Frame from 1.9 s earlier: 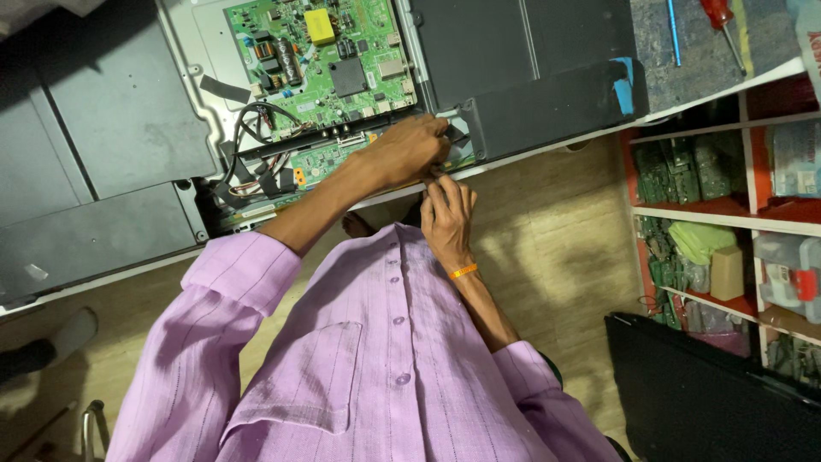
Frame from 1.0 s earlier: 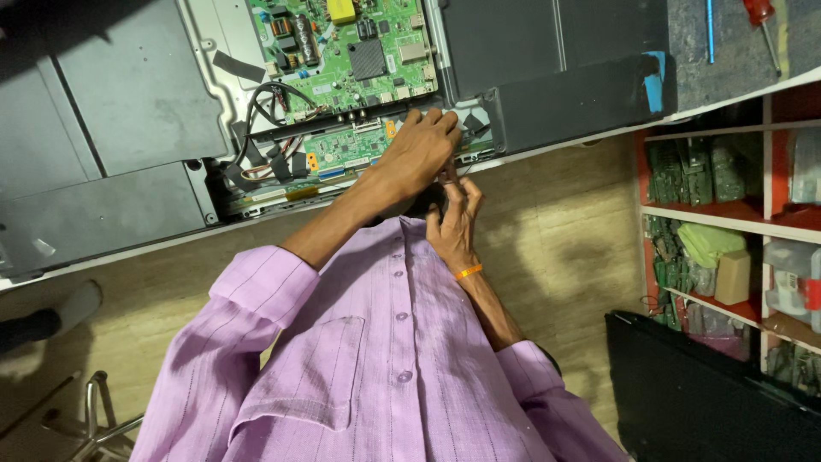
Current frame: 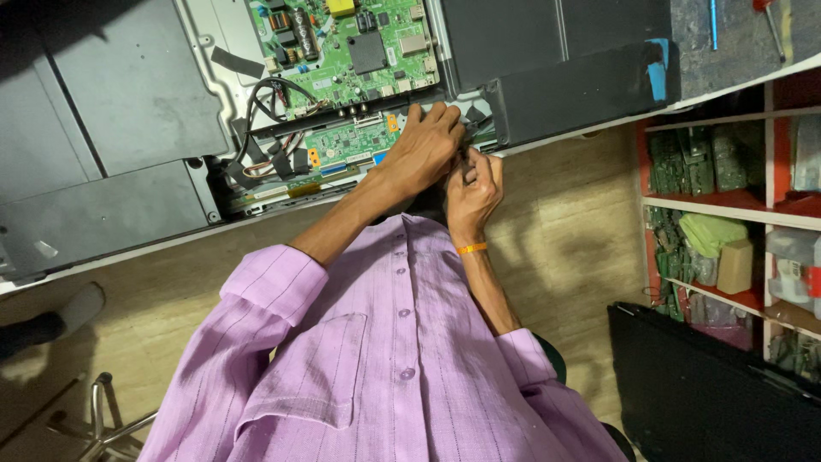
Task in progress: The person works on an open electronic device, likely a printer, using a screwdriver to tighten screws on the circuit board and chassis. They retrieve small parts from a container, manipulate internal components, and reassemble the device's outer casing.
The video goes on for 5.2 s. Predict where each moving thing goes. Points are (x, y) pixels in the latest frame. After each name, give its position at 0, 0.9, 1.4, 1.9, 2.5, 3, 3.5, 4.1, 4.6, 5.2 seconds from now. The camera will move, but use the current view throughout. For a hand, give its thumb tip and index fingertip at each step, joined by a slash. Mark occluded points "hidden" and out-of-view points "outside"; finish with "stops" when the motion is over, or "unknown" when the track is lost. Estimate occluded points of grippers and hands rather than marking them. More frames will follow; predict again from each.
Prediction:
left hand: (451, 155)/(454, 136) (452, 160)/(455, 139) (451, 160)/(458, 139) (450, 163)/(455, 141) (454, 154)/(459, 142) (451, 155)/(458, 143) (452, 149)/(457, 141) (454, 154)/(458, 137) (447, 153)/(463, 139) (460, 149)/(476, 134)
right hand: (460, 164)/(469, 147) (461, 164)/(465, 150) (456, 165)/(487, 139) (455, 166)/(479, 135) (457, 154)/(474, 144) (458, 155)/(483, 127) (457, 154)/(472, 134) (461, 157)/(472, 157) (528, 175)/(537, 169) outside

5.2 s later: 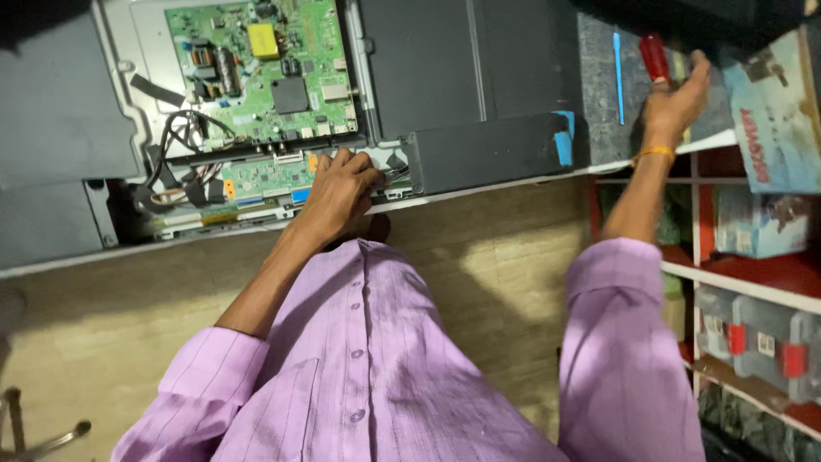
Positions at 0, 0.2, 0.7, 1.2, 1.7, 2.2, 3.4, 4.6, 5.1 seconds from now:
red-handled screwdriver: (657, 71) (648, 77) (518, 239) (450, 236) (459, 225) (457, 224) (467, 222) (440, 190) (413, 154)
right hand: (664, 66)/(711, 21) (642, 74)/(666, 35) (575, 193)/(629, 206) (467, 215)/(513, 212) (478, 213)/(515, 204) (477, 215)/(505, 208) (475, 211)/(511, 205) (477, 115)/(479, 101) (444, 67)/(430, 96)

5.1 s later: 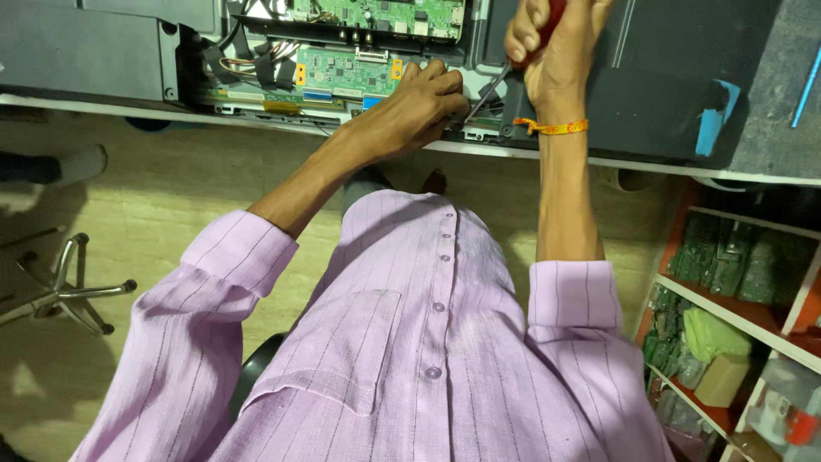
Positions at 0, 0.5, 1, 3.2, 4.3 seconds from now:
red-handled screwdriver: (520, 54) (529, 68) (526, 84) (816, 106) outside
left hand: (444, 125)/(463, 115) (440, 126)/(463, 115) (443, 128)/(462, 117) (389, 164)/(378, 125) (396, 158)/(378, 116)
right hand: outside/(554, 12) outside outside/(592, 39) (815, 95)/outside (657, 31)/(673, 9)

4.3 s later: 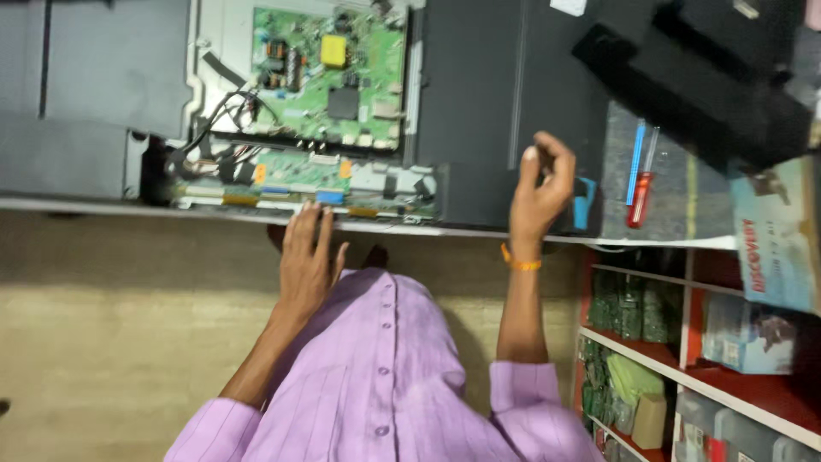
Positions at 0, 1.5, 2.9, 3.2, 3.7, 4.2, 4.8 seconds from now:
black plastic back cover with mounting brackets: (712, 77) (651, 57) (367, 58) (295, 45) (288, 64) stops
left hand: (343, 243)/(326, 209) (343, 207)/(349, 209) (196, 160)/(206, 163) (192, 171)/(194, 175) (201, 193)/(192, 174) (117, 219)/(83, 192) (183, 154)/(135, 112)
right hand: (531, 151)/(539, 138) (748, 117)/(748, 89) (404, 188)/(403, 162) (329, 175)/(326, 160) (308, 196)/(306, 197) (353, 229)/(353, 215) (421, 171)/(468, 136)

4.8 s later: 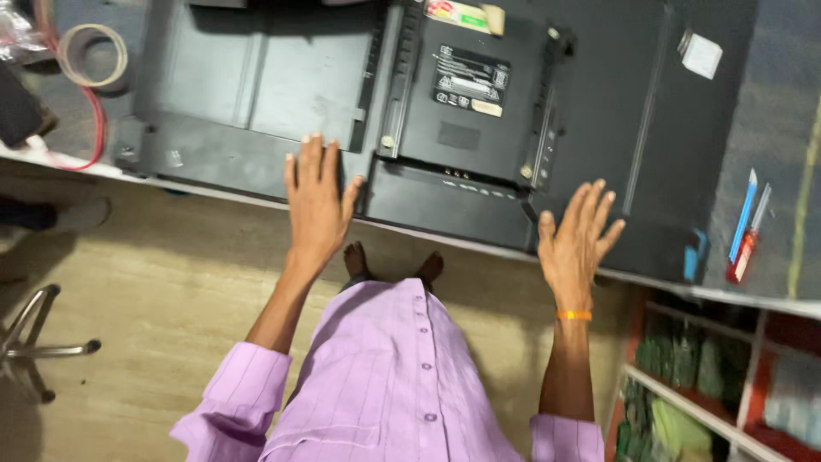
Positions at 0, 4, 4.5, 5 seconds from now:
left hand: (360, 178)/(332, 142) (349, 98)/(319, 53) (352, 95)/(329, 75) (301, 82)/(303, 62)

